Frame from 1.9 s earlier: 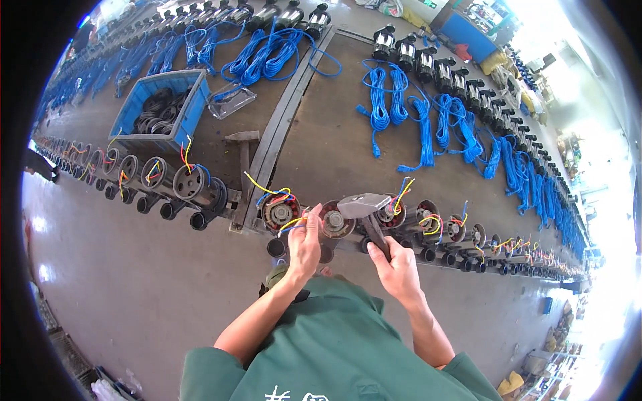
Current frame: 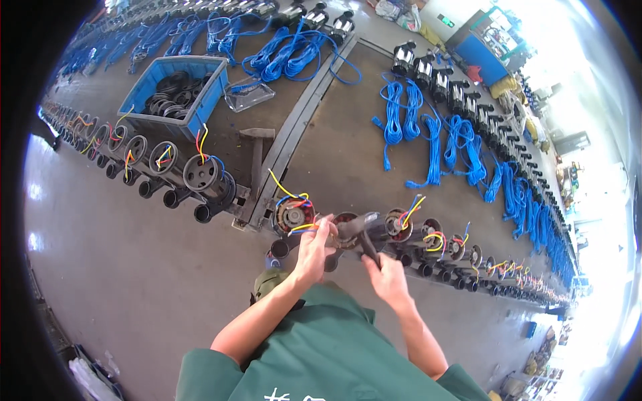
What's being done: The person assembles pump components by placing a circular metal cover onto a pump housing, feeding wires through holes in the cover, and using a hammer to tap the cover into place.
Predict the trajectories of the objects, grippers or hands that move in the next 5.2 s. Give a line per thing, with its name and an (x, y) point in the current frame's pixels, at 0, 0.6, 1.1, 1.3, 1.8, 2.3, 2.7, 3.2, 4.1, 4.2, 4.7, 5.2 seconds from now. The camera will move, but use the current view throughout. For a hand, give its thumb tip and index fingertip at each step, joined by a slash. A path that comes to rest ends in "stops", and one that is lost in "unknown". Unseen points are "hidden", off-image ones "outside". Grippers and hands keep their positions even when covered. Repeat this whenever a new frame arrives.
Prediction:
steel hammer with dark handle: (362, 235) (421, 265) (430, 269) (428, 264) (427, 252) (417, 255) (429, 249) (426, 255) (403, 254) (406, 247) (471, 259) (466, 269)
black pump housing with wires: (398, 225) (398, 225) (366, 243) (373, 246) (393, 252) stops
black pump housing with wires: (431, 235) (431, 235) (431, 235) (431, 235) (431, 235) (431, 235) (431, 235) (431, 235) (431, 235) (431, 235) (431, 235) (399, 245)
left hand: (322, 221)/(334, 233) (351, 273)/(348, 271) (347, 272)/(350, 277) (352, 275)/(344, 274) (389, 255)/(384, 255) (383, 281)/(390, 275) (384, 279)/(392, 272) (388, 280)/(394, 272) (385, 278)/(392, 270) (384, 277)/(393, 269) (405, 295)/(410, 284) (390, 282)/(384, 277)
right hand: (366, 259)/(372, 264) (411, 283)/(406, 297) (429, 290)/(428, 299) (429, 286)/(427, 296) (427, 275)/(425, 285) (417, 279)/(420, 281) (423, 272)/(423, 273) (418, 273)/(420, 275) (406, 272)/(411, 276) (411, 270)/(414, 276) (463, 278)/(460, 291) (464, 289)/(461, 297)

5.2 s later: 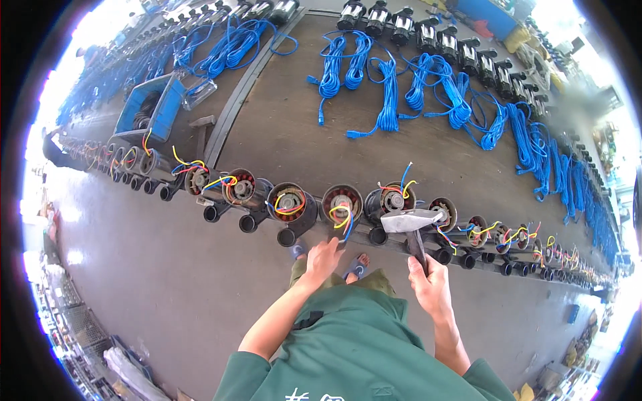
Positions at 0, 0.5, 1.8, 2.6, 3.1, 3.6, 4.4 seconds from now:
steel hammer with dark handle: (413, 231) (391, 216) (382, 209) (365, 219) (369, 208) (380, 203) (381, 222)
left hand: (343, 251)/(335, 245) (351, 249)/(332, 228) (353, 254)/(348, 249) (352, 257)/(349, 253) (355, 254)/(349, 252) (360, 254)/(350, 250) (346, 255)/(351, 247)
right hand: (409, 260)/(411, 272) (391, 243)/(394, 250) (375, 236)/(386, 245) (370, 242)/(381, 246) (374, 235)/(382, 244) (381, 234)/(388, 241) (380, 246)/(389, 250)

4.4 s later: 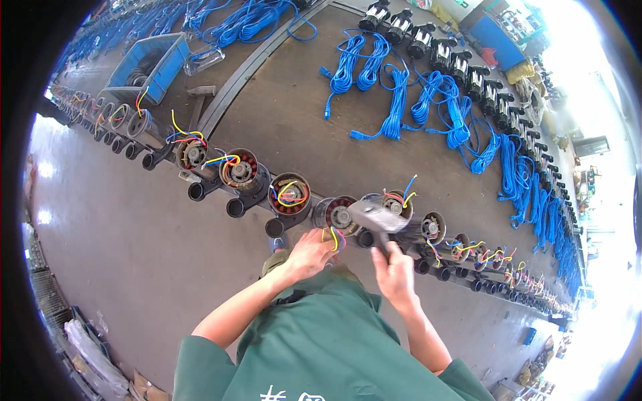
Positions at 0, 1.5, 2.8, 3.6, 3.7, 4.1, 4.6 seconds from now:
steel hammer with dark handle: (378, 227) (429, 254) (452, 223) (449, 260) (445, 259) (435, 261) (447, 272)
black pump housing with wires: (341, 216) (346, 214) (346, 214) (346, 214) (337, 212) (321, 204) (315, 202)
left hand: (333, 253)/(339, 246) (354, 263)/(350, 261) (250, 205)/(233, 193) (314, 240)/(295, 222) (338, 251)/(313, 235) (315, 240)/(302, 234) (307, 237)/(292, 231)
right hand: (375, 249)/(381, 254) (421, 278)/(419, 287) (443, 243)/(434, 255) (433, 275)/(424, 286) (430, 275)/(424, 288) (420, 279)/(416, 293) (431, 290)/(426, 303)

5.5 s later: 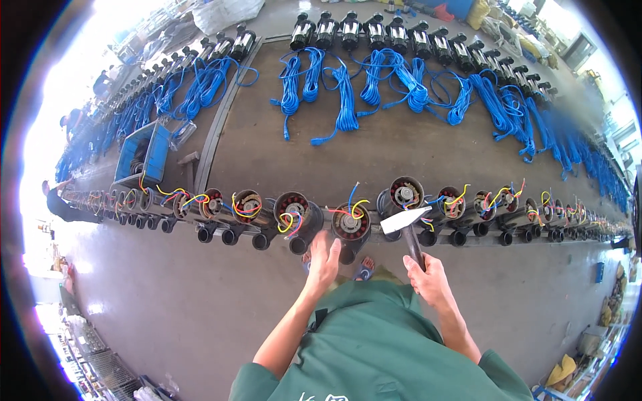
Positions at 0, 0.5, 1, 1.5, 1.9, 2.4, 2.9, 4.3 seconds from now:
steel hammer with dark handle: (408, 230) (402, 214) (391, 212) (389, 223) (390, 224) (376, 234) (432, 227) (457, 231)
black pump housing with wires: (351, 223) (351, 221) (354, 222) (357, 224) (357, 222) (359, 225) (349, 223) (340, 215)
black pump housing with wires: (406, 193) (406, 193) (406, 193) (406, 193) (406, 193) (406, 193) (406, 193) (396, 218)
left hand: (340, 243)/(326, 232) (363, 185)/(370, 201) (365, 183)/(373, 199) (371, 186)/(377, 202) (371, 184)/(377, 200) (372, 186)/(377, 206) (380, 237)/(367, 203) (403, 230)/(381, 207)
right hand: (406, 258)/(412, 269) (396, 250)/(402, 259) (382, 244)/(389, 250) (380, 245)/(389, 251) (380, 245)/(389, 250) (377, 249)/(388, 257) (420, 253)/(420, 272) (456, 258)/(460, 268)

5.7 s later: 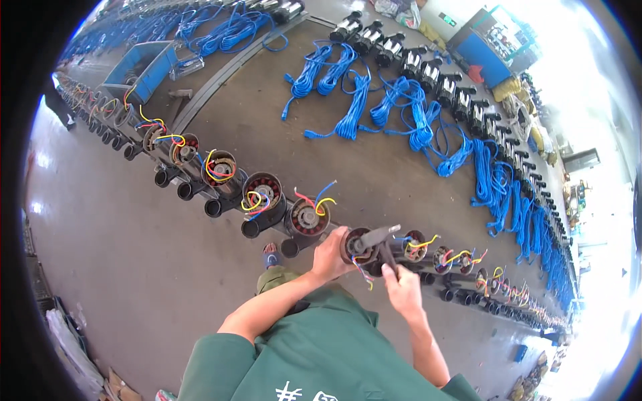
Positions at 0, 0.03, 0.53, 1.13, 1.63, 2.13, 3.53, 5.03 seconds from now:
steel hammer with dark handle: (381, 245) (385, 242) (392, 248) (406, 270) (434, 286) (441, 287) (441, 273) (411, 266)
black pump housing with wires: (414, 245) (414, 245) (414, 245) (414, 245) (414, 245) (402, 261) stops
left hand: (361, 257)/(348, 224) (361, 259)/(348, 226) (359, 263)/(347, 229) (357, 257)/(347, 223) (391, 276)/(376, 245) (391, 268)/(377, 245) (378, 257)/(379, 246) (380, 251)/(376, 244)
right hand: (385, 268)/(388, 275) (388, 268)/(390, 276) (384, 273)/(387, 283) (388, 291)/(386, 306) (422, 305)/(420, 316) (434, 308)/(434, 319) (429, 292)/(428, 295) (411, 288)/(414, 291)

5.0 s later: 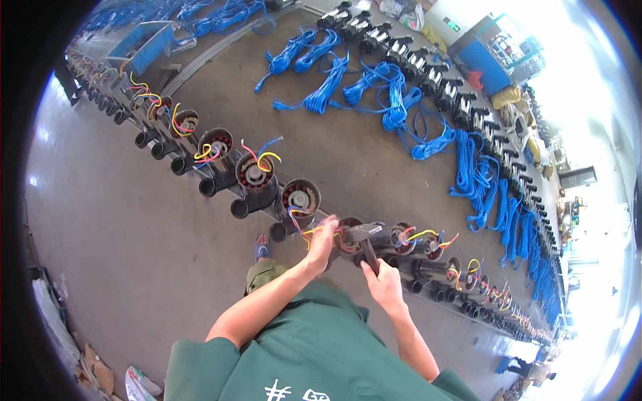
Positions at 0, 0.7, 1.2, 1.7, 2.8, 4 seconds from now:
steel hammer with dark handle: (365, 241) (395, 239) (424, 283) (433, 301) (426, 268) (421, 259)
black pump housing with wires: (402, 239) (402, 239) (402, 239) (403, 239) (390, 252) (386, 251)
left hand: (334, 222)/(334, 218) (353, 256)/(333, 217) (338, 240)/(320, 212) (395, 250)/(388, 218) (376, 271)/(388, 270) (378, 272)/(388, 269)
right hand: (363, 264)/(369, 270) (381, 264)/(381, 275) (410, 300)/(406, 313) (421, 316)/(415, 327) (413, 288)/(411, 296) (412, 283)/(409, 293)

